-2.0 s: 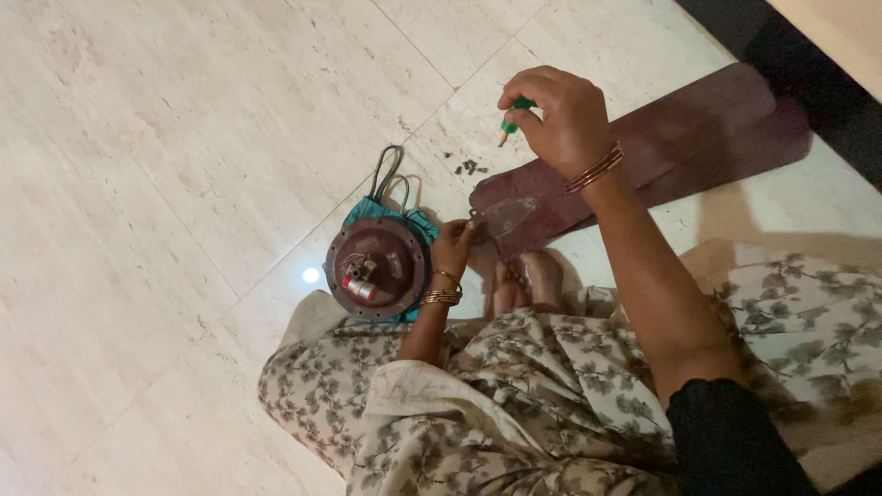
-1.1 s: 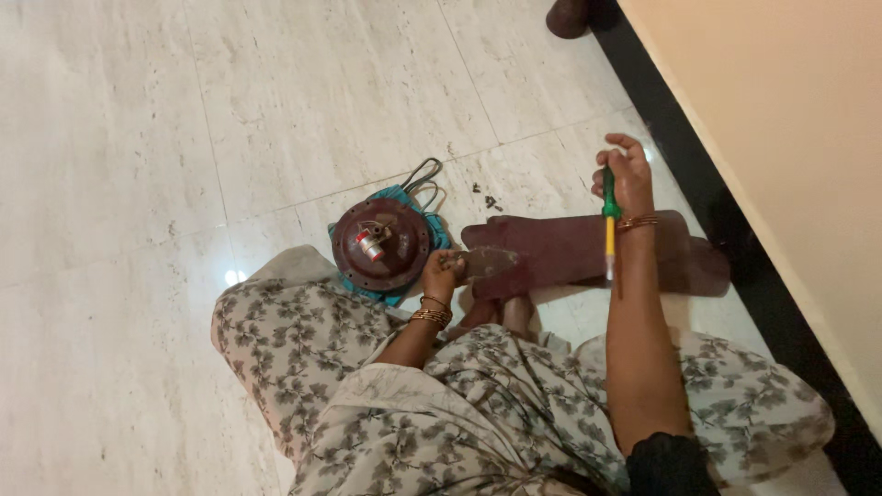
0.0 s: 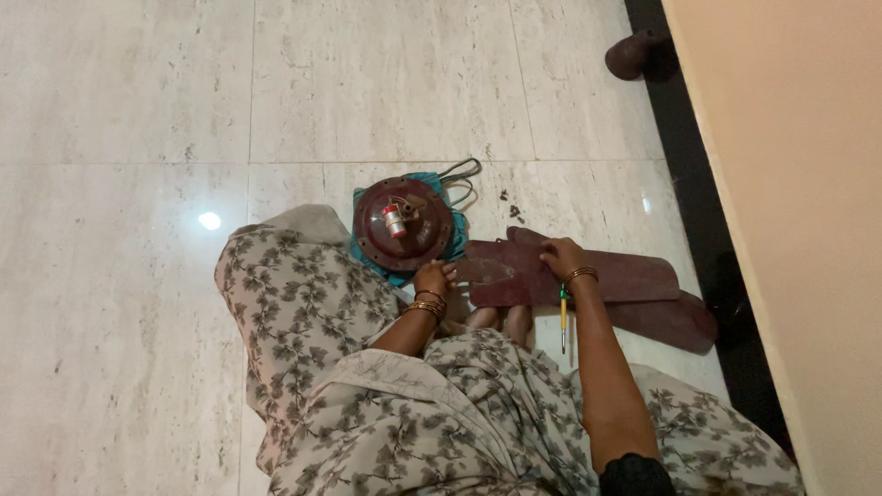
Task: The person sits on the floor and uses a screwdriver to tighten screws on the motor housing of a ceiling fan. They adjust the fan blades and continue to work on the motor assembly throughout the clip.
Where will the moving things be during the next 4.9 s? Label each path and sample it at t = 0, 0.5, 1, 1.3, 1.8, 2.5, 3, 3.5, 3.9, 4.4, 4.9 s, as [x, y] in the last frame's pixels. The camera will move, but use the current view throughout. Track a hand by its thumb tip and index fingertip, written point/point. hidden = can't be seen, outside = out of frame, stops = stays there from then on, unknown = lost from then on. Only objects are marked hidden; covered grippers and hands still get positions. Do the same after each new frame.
maroon fan blade: [569, 276] [574, 278] [561, 306] [562, 303] [565, 295] stops
left hand: [434, 255]/[447, 255] [478, 273]/[476, 279] [468, 264]/[462, 277] [466, 263]/[465, 272] [458, 255]/[455, 261] [458, 255]/[462, 262] [458, 257]/[461, 260] [459, 258]/[464, 265] stops
right hand: [539, 254]/[542, 242] [543, 258]/[546, 246] [538, 274]/[549, 272] [537, 275]/[549, 274] [538, 260]/[548, 259] stops

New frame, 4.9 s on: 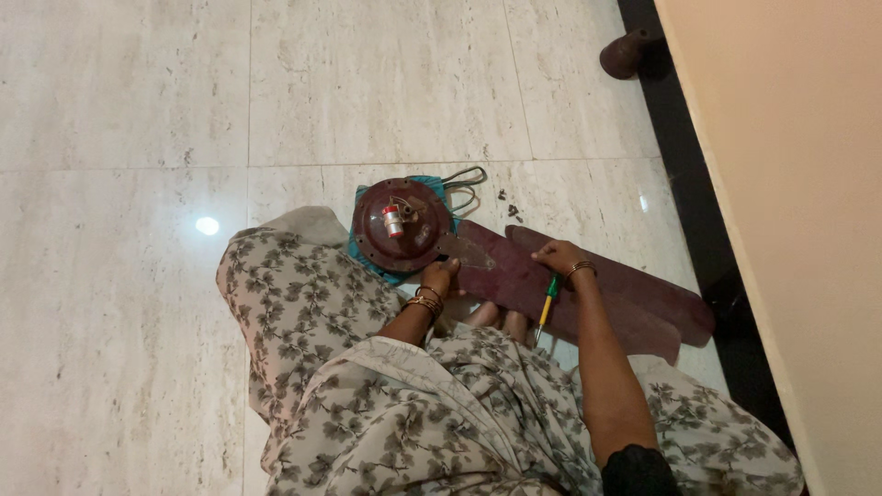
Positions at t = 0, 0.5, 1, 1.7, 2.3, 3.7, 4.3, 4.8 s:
green and yellow screwdriver: [550, 298] [550, 297] [527, 303] [477, 325] stops
maroon fan blade: [561, 292] [560, 292] [564, 293] [562, 292] [565, 296] [567, 291] [568, 291] [576, 308]
right hand: [529, 256]/[540, 256] [532, 256]/[542, 251] [500, 256]/[507, 251] [522, 211]/[525, 211] [513, 207]/[510, 201] [448, 248]/[447, 242] [447, 249]/[448, 245] [439, 257]/[452, 253]

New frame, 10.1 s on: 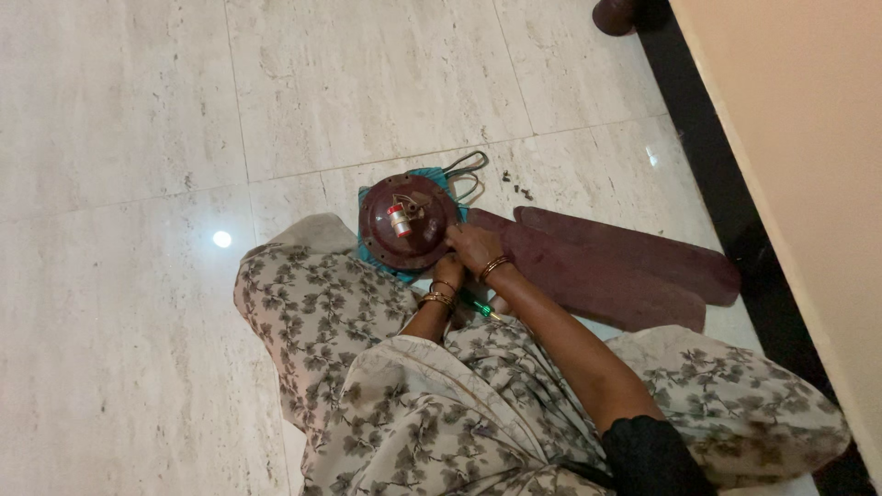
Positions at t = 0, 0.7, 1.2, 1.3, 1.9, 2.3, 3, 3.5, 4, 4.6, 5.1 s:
small metal screw: hidden hidden hidden hidden [499, 214] [498, 215] [494, 212] [494, 211] [526, 188] [526, 194] [527, 198]
small dark screw: hidden hidden hidden hidden hidden hidden hidden hidden [515, 184] [519, 182] [464, 206]
right hand: [451, 240]/[455, 237] [448, 243]/[448, 238] [447, 242]/[455, 236] [446, 242]/[448, 235] [493, 216]/[496, 208] [493, 220]/[492, 210] [488, 217]/[487, 210] [487, 219]/[488, 212] [531, 191]/[530, 189] [522, 185]/[524, 186] [471, 212]/[468, 206]

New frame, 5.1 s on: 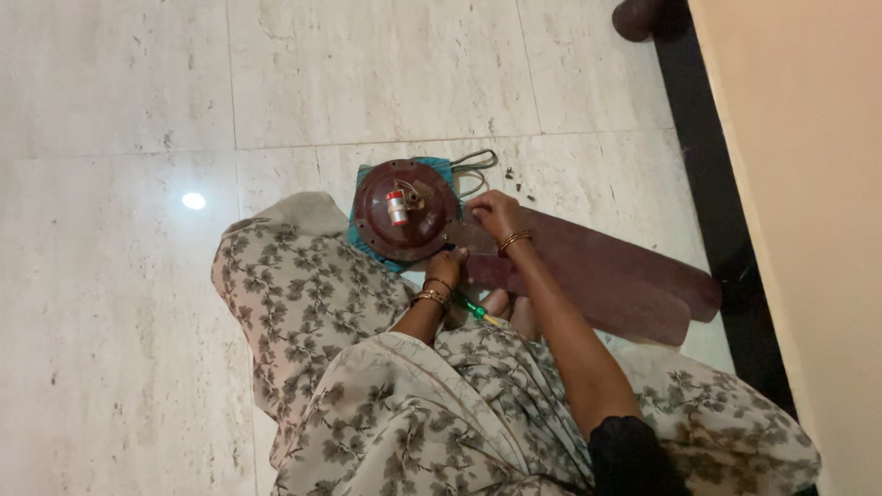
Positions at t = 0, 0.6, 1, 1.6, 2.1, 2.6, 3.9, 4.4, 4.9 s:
green and yellow screwdriver: [480, 313] [480, 313] [480, 313] [480, 313] [480, 313] [480, 313] [480, 313] [482, 311] [500, 236]
maroon fan blade: [573, 273] [575, 276] [581, 288] [579, 287] [581, 292] [581, 290] [578, 279] stops
right hand: [474, 211]/[472, 204] [459, 222]/[451, 219] [453, 228]/[450, 226] [446, 228]/[456, 225] [457, 230]/[460, 229] [450, 228]/[460, 225] [455, 230]/[458, 218] [468, 280]/[473, 281] [504, 256]/[499, 230]

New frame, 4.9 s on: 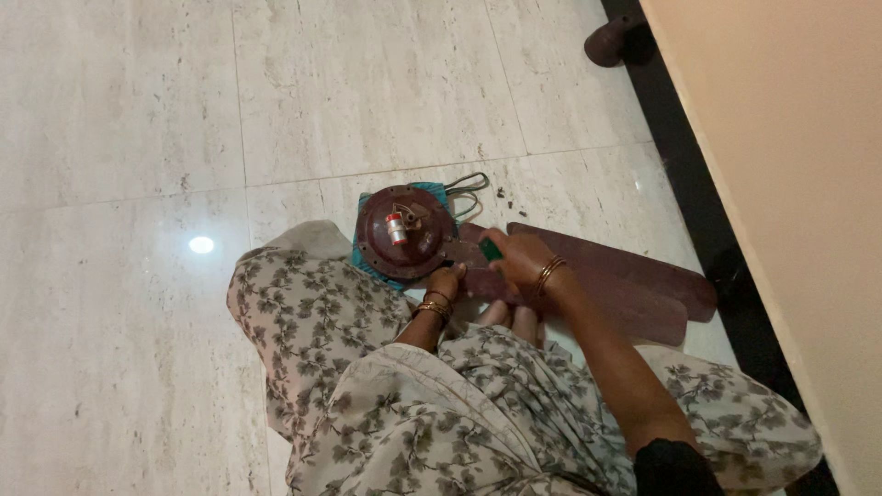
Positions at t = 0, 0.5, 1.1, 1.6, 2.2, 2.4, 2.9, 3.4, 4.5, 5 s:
green and yellow screwdriver: [491, 249] [476, 224] [476, 228] [473, 229] [473, 229] [472, 229] [464, 230] [469, 224] [473, 226] [466, 231]
right hand: [496, 267]/[489, 243] [484, 223]/[492, 202] [483, 228]/[485, 209] [481, 233]/[481, 214] [483, 230]/[482, 213] [481, 231]/[481, 215] [467, 235]/[471, 212] [476, 228]/[480, 205] [482, 227]/[486, 208] [484, 233]/[475, 224]

